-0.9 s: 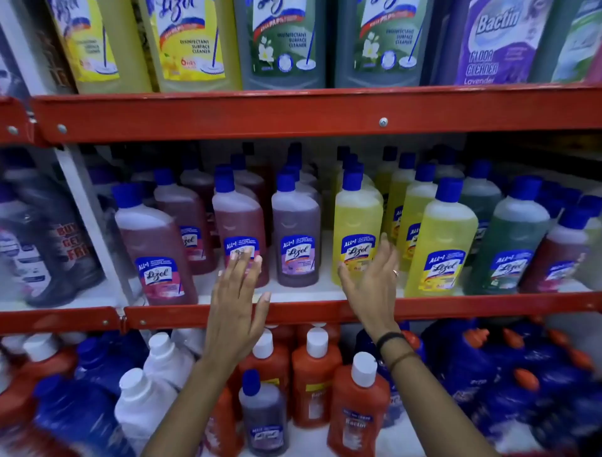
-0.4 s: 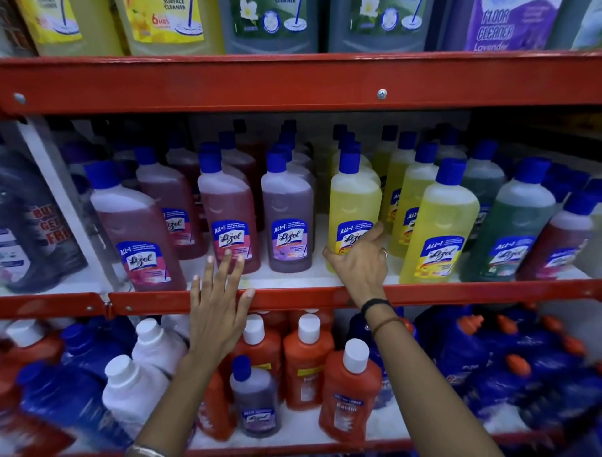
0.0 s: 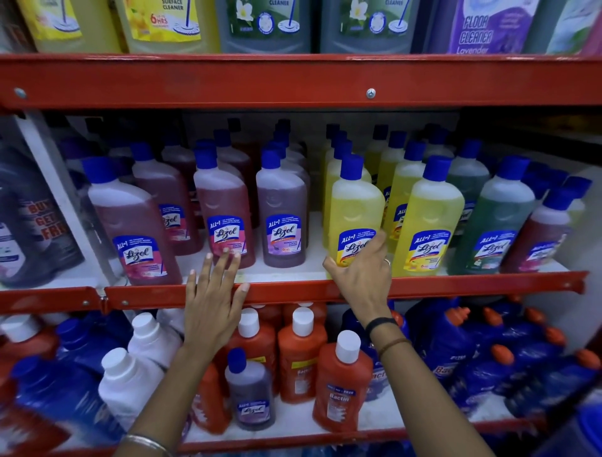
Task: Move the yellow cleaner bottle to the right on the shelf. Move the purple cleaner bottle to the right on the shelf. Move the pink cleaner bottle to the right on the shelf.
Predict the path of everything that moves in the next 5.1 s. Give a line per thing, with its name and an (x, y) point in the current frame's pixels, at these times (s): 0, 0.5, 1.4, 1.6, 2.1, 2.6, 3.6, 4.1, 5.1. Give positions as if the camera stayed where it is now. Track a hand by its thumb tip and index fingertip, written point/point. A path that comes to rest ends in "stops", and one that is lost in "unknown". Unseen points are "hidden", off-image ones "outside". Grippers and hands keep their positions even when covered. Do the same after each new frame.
purple Lizol cleaner bottle: (281, 212) (281, 212) (286, 215) (286, 220) stops
pink Lizol cleaner bottle: (224, 212) (224, 212) (224, 212) (224, 212) (224, 212) (227, 207) (214, 226) (211, 226) (208, 226)
left hand: (245, 282)/(236, 255) (232, 294)/(225, 265) (234, 295)/(224, 262) (231, 296)/(222, 264) (196, 314)/(192, 279) (187, 315)/(186, 281) (188, 314)/(180, 276) (197, 294)/(191, 247) (274, 290)/(260, 243)
right hand: (328, 258)/(381, 232) (315, 275)/(346, 254) (260, 255)/(311, 228) (261, 261)/(314, 233) (230, 279)/(253, 253) (201, 244)/(259, 213) (185, 259)/(246, 235) (239, 255)/(236, 243) (314, 251)/(308, 238)

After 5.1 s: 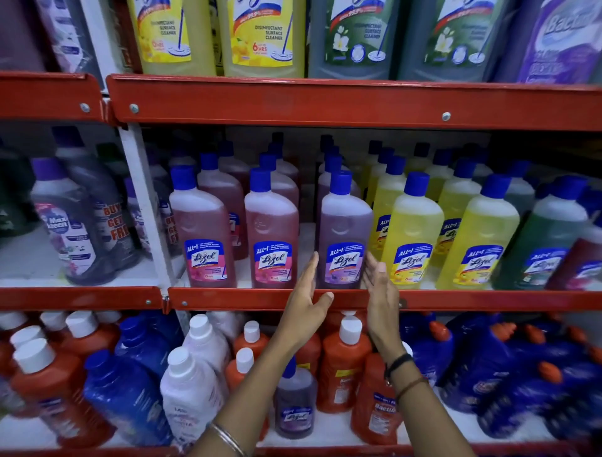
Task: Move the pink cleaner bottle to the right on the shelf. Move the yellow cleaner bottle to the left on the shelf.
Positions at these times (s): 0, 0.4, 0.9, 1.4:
left hand: (334, 297)/(319, 251) (327, 298)/(314, 254) (401, 292)/(384, 253) (392, 292)/(376, 253)
right hand: (377, 260)/(363, 248) (381, 266)/(362, 253) (455, 263)/(439, 244) (464, 261)/(428, 253)

